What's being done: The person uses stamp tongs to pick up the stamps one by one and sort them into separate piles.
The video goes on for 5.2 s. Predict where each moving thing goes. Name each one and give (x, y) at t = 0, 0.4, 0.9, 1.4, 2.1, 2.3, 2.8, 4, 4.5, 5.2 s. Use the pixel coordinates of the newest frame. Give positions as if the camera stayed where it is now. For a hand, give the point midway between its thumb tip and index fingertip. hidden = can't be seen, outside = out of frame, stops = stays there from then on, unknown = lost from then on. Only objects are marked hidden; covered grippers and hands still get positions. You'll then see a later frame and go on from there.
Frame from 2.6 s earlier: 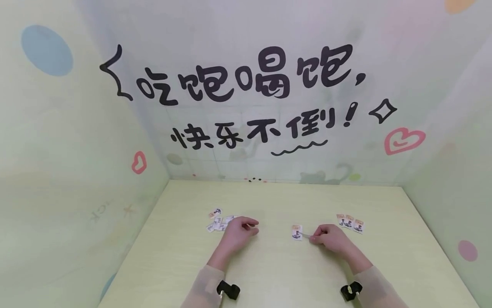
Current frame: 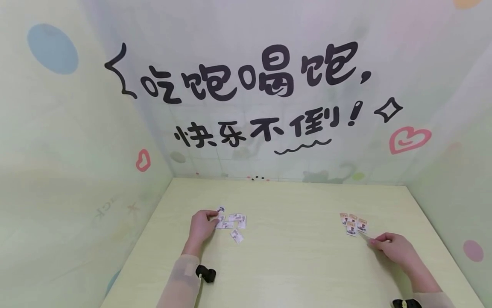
metal stamp tongs: (364, 236) (357, 229) (312, 217) (271, 209) (252, 205) (246, 207) (237, 209) (230, 211) (228, 210) (256, 208)
orange and white picture stamp: (221, 213) (221, 213) (221, 213) (221, 213) (221, 213) (221, 213) (222, 213) (222, 213) (221, 212) (247, 208)
left hand: (211, 216) (211, 216) (210, 216) (211, 216) (211, 216) (211, 216) (211, 216) (211, 216) (211, 215) (234, 208)
right hand: (363, 241) (352, 232) (308, 222) (268, 212) (248, 209) (242, 209) (234, 210) (228, 212) (227, 211) (254, 211)

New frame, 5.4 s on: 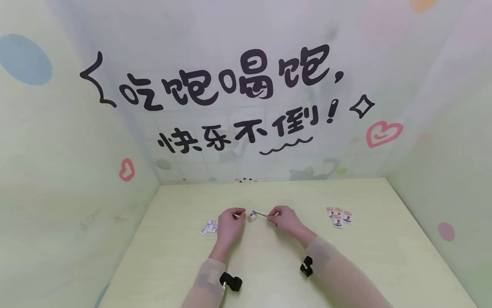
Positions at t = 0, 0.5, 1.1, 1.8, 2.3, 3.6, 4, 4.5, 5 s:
metal stamp tongs: (262, 215) (283, 225) (283, 225) (282, 231) (283, 233) (278, 235) (279, 235) (280, 235) (292, 231)
orange and white picture stamp: (252, 215) (271, 223) (272, 224) (272, 230) (274, 230) (271, 235) (270, 234) (273, 233) (283, 227)
left hand: (237, 211) (256, 222) (260, 226) (257, 227) (265, 229) (262, 233) (263, 232) (260, 231) (244, 224)
right hand: (259, 218) (281, 228) (281, 228) (280, 232) (281, 235) (277, 237) (277, 238) (279, 237) (289, 233)

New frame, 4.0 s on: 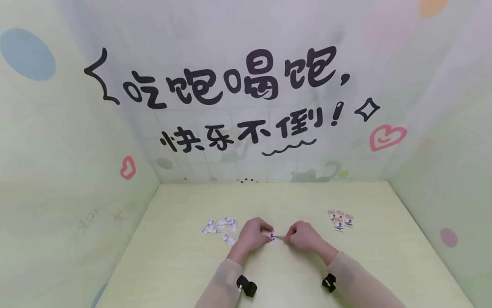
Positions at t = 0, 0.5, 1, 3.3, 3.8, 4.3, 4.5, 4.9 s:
metal stamp tongs: (280, 237) (282, 237) (294, 233) (358, 234) (353, 229) (348, 225) (347, 223) (301, 228)
orange and white picture stamp: (271, 236) (274, 235) (285, 229) (348, 226) stops
left hand: (264, 234) (261, 232) (245, 225) (222, 239) (222, 239) stops
right hand: (278, 240) (280, 238) (291, 235) (353, 237) unknown

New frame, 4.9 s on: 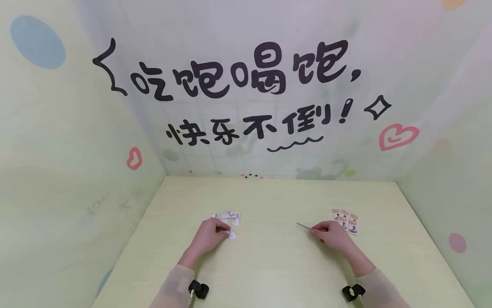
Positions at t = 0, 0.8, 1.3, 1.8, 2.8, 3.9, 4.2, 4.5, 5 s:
metal stamp tongs: (304, 226) (252, 239) (244, 241) (240, 239) (271, 240) (288, 233) (287, 232) (288, 229) (290, 239)
pale purple and white stamp: (232, 234) (231, 235) (233, 235) (232, 234) (259, 238) (278, 231) (277, 230) (278, 228) (280, 246)
left hand: (222, 231) (221, 231) (221, 231) (221, 231) (241, 229) (265, 232) (265, 232) (265, 229) (270, 242)
right hand: (302, 231) (251, 241) (244, 244) (238, 242) (271, 240) (286, 235) (285, 235) (287, 232) (291, 236)

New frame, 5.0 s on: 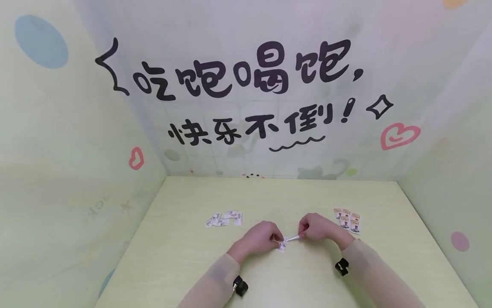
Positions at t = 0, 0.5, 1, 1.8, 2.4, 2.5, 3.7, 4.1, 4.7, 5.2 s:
metal stamp tongs: (292, 239) (289, 235) (291, 236) (292, 238) (295, 226) (295, 223) (300, 213) (270, 219) (250, 214) (248, 217)
pale purple and white stamp: (282, 246) (282, 237) (281, 235) (283, 236) (285, 224) (286, 221) (286, 214) stops
left hand: (273, 242) (273, 237) (272, 237) (273, 236) (244, 222) (236, 220) (222, 220) (227, 218) (231, 221) (231, 221)
right hand: (293, 235) (290, 236) (291, 238) (291, 239) (293, 228) (294, 225) (296, 215) (268, 220) (247, 216) (245, 219)

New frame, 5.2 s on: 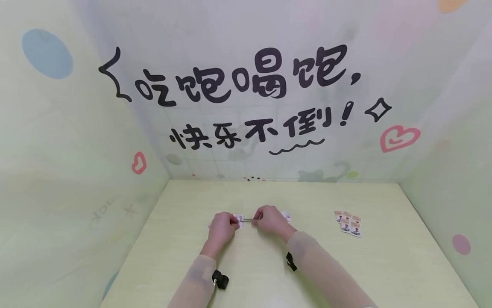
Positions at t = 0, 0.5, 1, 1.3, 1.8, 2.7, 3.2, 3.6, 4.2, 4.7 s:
metal stamp tongs: (248, 220) (247, 223) (248, 222) (248, 222) (250, 223) (275, 245) (277, 245) (278, 245) (280, 244) (280, 242)
pale purple and white stamp: (239, 221) (239, 220) (239, 220) (240, 221) (241, 221) (266, 248) (268, 251) (268, 251) (271, 243) (272, 240)
left hand: (232, 224) (231, 224) (231, 223) (230, 219) (231, 219) (249, 228) (256, 243) (257, 245) (258, 242) (259, 241)
right hand: (245, 222) (245, 225) (246, 224) (246, 225) (248, 224) (276, 239) (277, 241) stops

